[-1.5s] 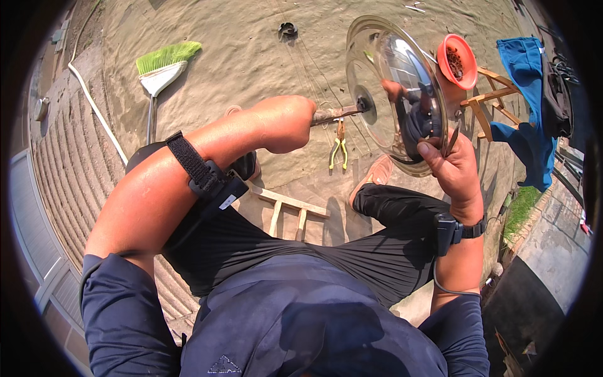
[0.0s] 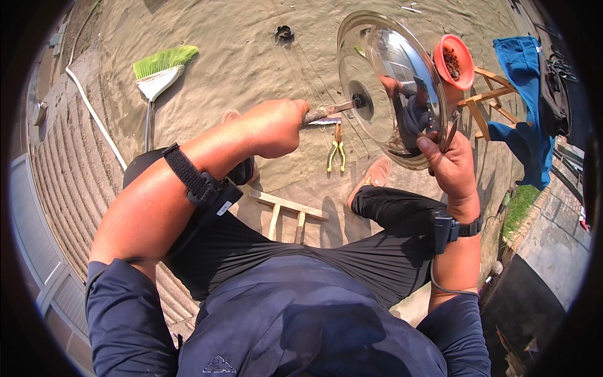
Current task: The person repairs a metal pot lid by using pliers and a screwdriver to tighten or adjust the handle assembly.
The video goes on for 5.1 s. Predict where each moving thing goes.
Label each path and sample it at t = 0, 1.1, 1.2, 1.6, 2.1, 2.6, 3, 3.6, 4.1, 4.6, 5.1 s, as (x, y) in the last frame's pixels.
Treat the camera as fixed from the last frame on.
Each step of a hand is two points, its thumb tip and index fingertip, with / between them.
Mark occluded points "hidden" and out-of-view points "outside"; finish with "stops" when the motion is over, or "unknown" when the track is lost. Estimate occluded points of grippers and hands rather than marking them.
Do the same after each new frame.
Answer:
steel and glass pot lid: (391, 90) (389, 100) (390, 99) (384, 103) (380, 97) (314, 83) (256, 96) (254, 105) (264, 108) (268, 115) (277, 122)
rusty pliers with wrapped handles: (318, 113) (317, 121) (316, 122) (314, 123) (310, 121) (262, 108) (224, 105) (222, 114) (234, 113) (242, 117) (252, 122)
long screwdriver with brown handle: (451, 134) (445, 147) (446, 148) (437, 150) (430, 153) (458, 169) (379, 250) (449, 232) (427, 192) (409, 169) (398, 166)
left hand: (280, 130)/(300, 121) (288, 137)/(296, 129) (291, 138)/(296, 129) (299, 142)/(293, 131) (291, 140)/(291, 129) (263, 116)/(268, 103) (231, 140)/(223, 96) (212, 133)/(218, 106) (215, 130)/(222, 102) (221, 129)/(222, 106) (228, 133)/(227, 117)
right hand: (420, 141)/(420, 139) (418, 152)/(416, 150) (418, 154)/(416, 150) (411, 157)/(408, 148) (400, 173)/(402, 153) (488, 133)/(456, 131) (388, 253)/(375, 245) (452, 289)/(461, 237) (492, 250)/(500, 223) (487, 208)/(489, 185) (479, 201)/(478, 178)

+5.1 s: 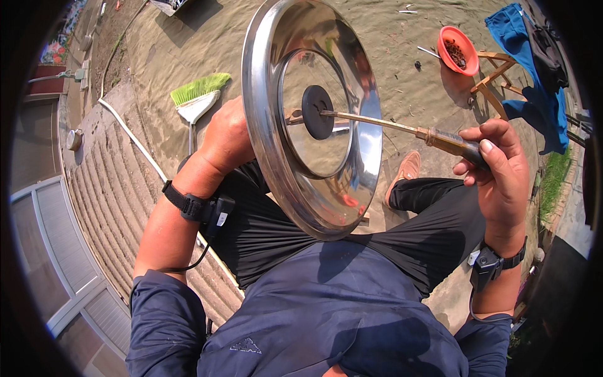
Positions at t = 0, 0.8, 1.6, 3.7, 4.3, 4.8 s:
steel and glass pot lid: (312, 116) (332, 134) (336, 136) (358, 133) (389, 129) (395, 137)
rusty pliers with wrapped handles: (292, 118) (272, 135) (276, 136) (297, 140) (318, 129) (315, 130)
long screwdriver with brown handle: (413, 130) (405, 145) (403, 151) (432, 120) (430, 115) (474, 128)
left hand: (273, 129)/(272, 115) (266, 131)/(272, 117) (265, 133)/(274, 122) (282, 142)/(291, 130) (293, 130)/(301, 118) (295, 138)/(299, 127)
right hand: (487, 142)/(481, 125) (464, 153)/(451, 150) (457, 159)/(444, 159) (394, 192)/(412, 170) (398, 180)/(400, 155) (432, 161)/(430, 143)

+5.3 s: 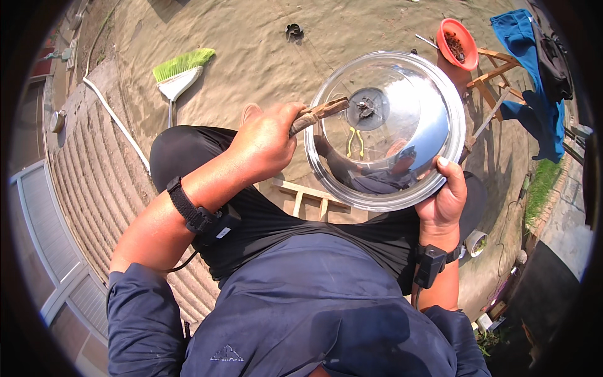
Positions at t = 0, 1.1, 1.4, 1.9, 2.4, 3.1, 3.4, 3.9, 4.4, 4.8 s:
steel and glass pot lid: (383, 129) (387, 123) (388, 125) (387, 124) (390, 118) (321, 121) (313, 136) (319, 151) (329, 155) (338, 157)
rusty pliers with wrapped handles: (311, 116) (318, 112) (318, 113) (319, 114) (318, 111) (265, 170) (263, 177) (260, 190) (269, 179) (278, 172)
long screwdriver with brown handle: (481, 130) (481, 133) (482, 134) (481, 134) (481, 139) (407, 157) (396, 188) (384, 187) (388, 189) (391, 189)
left hand: (288, 135)/(302, 111) (294, 121)/(299, 102) (290, 127)/(298, 106) (293, 128)/(298, 113) (289, 135)/(295, 111) (291, 185)/(295, 171) (279, 205)/(277, 187) (285, 208)/(288, 187) (268, 202)/(278, 187) (269, 198)/(277, 181)
right hand: (447, 161)/(430, 138) (433, 161)/(432, 145) (435, 164)/(431, 143) (433, 161)/(432, 139) (420, 172)/(424, 135) (423, 217)/(420, 173) (429, 238)/(421, 203) (422, 224)/(414, 197) (424, 222)/(417, 195) (418, 222)/(412, 208)

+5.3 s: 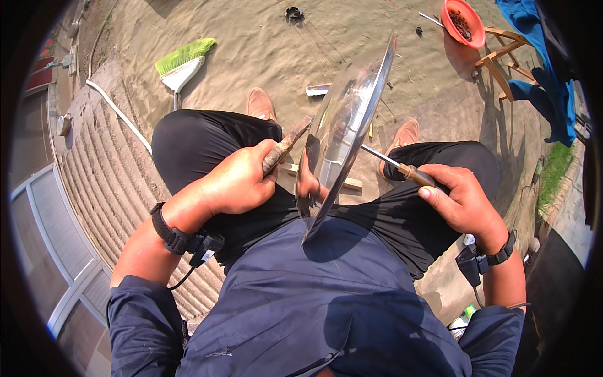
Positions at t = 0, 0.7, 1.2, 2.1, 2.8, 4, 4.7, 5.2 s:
steel and glass pot lid: (343, 135) (324, 121) (327, 125) (329, 129) (337, 130) (390, 121) (390, 117) (382, 118)
rusty pliers with wrapped handles: (282, 150) (265, 161) (270, 156) (274, 154) (283, 149) (297, 132) (294, 127) (280, 113)
long screwdriver with brown handle: (396, 165) (390, 157) (389, 158) (388, 160) (395, 160) (461, 104) (478, 102) (474, 92)
left hand: (281, 179)/(277, 161) (290, 180)/(292, 158) (288, 181)/(293, 159) (272, 178)/(278, 161) (274, 182)/(280, 162) (299, 164)/(294, 153) (289, 156)/(291, 147) (296, 142)/(294, 128)
right hand: (423, 194)/(420, 175) (422, 189)/(420, 169) (424, 189)/(421, 173) (420, 183)/(411, 175) (419, 185)/(417, 164) (436, 152)/(437, 139) (460, 147)/(454, 135) (460, 147)/(453, 134)

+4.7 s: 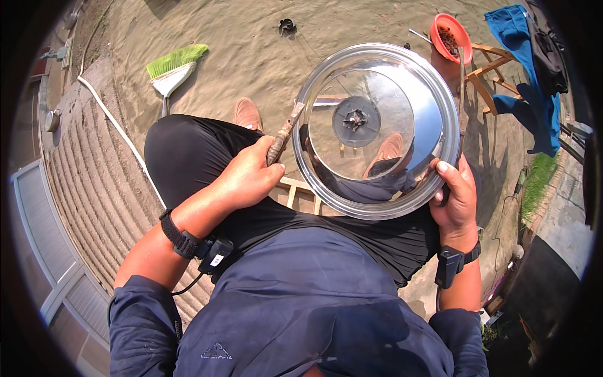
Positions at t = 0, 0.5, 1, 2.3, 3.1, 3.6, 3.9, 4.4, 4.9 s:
steel and glass pot lid: (376, 131) (369, 133) (368, 134) (376, 131) (383, 142) (380, 141) (380, 142) (381, 143) (397, 133)
rusty pliers with wrapped handles: (282, 139) (269, 125) (270, 126) (298, 136) (306, 142) (297, 140) (297, 137) (298, 141) (302, 164)
long screwdriver with brown handle: (462, 118) (458, 108) (456, 109) (457, 119) (447, 126) (455, 133) (457, 133) (440, 124) (454, 106)
left hand: (276, 167)/(278, 158) (285, 153)/(282, 139) (286, 155)/(289, 137) (268, 155)/(283, 116) (273, 162)/(293, 122) (268, 159)/(286, 122) (265, 156)/(286, 117) (271, 156)/(291, 121) (284, 179)/(286, 169)
right hand: (443, 160)/(437, 149) (443, 161)/(436, 148) (441, 161)/(436, 151) (434, 160)/(430, 147) (416, 181)/(417, 157) (427, 175)/(425, 154) (430, 175)/(425, 155) (410, 188)/(414, 163) (429, 148)/(431, 132)

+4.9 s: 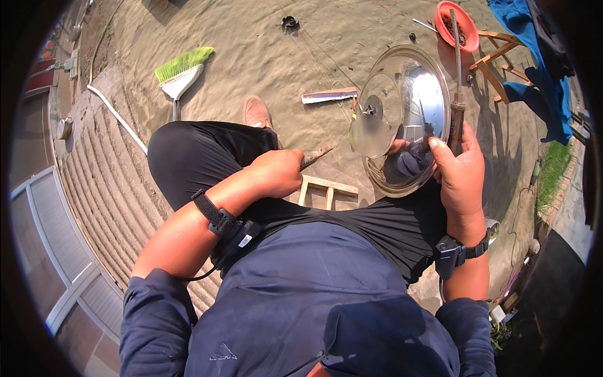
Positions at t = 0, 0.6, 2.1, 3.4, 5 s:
steel and glass pot lid: (401, 121) (410, 105) (395, 137) (409, 168) (434, 158)
rusty pliers with wrapped handles: (310, 157) (319, 148) hidden hidden (320, 166)
long screwdriver with brown handle: (458, 90) (458, 77) (334, 94) (368, 105) (339, 177)
left hand: (292, 173)/(294, 163) (304, 165)/(303, 160) (356, 132)/(349, 112) (385, 150)/(378, 135) (301, 219)/(315, 188)
right hand: (434, 135)/(436, 119) (441, 109)/(440, 96) (466, 152)/(456, 127) (432, 144)/(379, 112) (473, 140)/(429, 99)

